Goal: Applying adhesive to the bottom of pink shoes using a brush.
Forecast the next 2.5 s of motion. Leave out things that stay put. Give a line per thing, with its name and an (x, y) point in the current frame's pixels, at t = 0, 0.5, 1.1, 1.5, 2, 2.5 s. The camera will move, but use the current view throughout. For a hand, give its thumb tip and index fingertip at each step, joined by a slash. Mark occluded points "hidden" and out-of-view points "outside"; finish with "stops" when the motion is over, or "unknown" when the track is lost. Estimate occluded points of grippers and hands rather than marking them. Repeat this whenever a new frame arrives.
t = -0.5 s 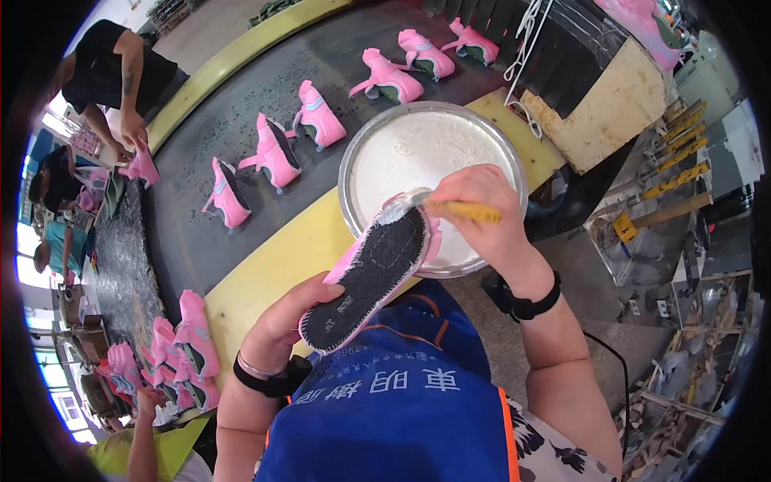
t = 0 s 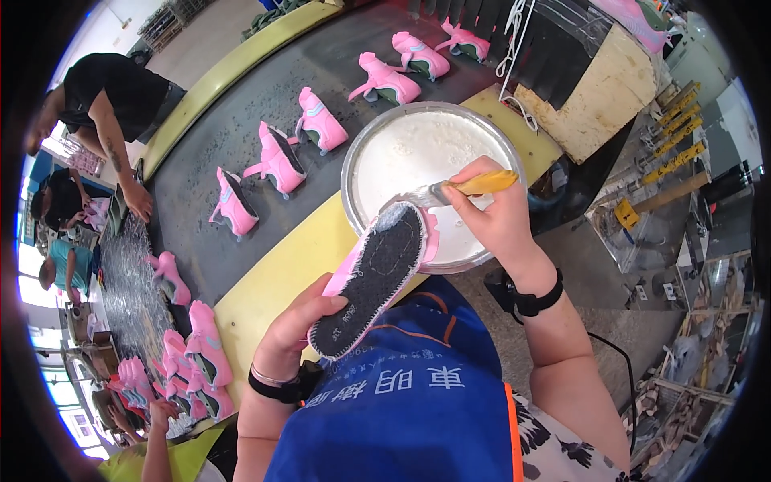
pink shoe with black bottom: (371, 278) (372, 277) (360, 250) (363, 254) (356, 259) (355, 293)
yellow-handled brush: (460, 189) (459, 193) (449, 217) (440, 205) (435, 198) (435, 227)
left hand: (339, 298)/(364, 276) (344, 308)/(355, 274) (344, 288)/(343, 252) (348, 293)/(342, 256) (334, 302)/(337, 260) (325, 337)/(343, 291)
right hand: (444, 192)/(453, 186) (437, 185)/(452, 192) (428, 207)/(442, 216) (415, 198)/(432, 208) (407, 195)/(425, 201) (411, 220)/(426, 222)

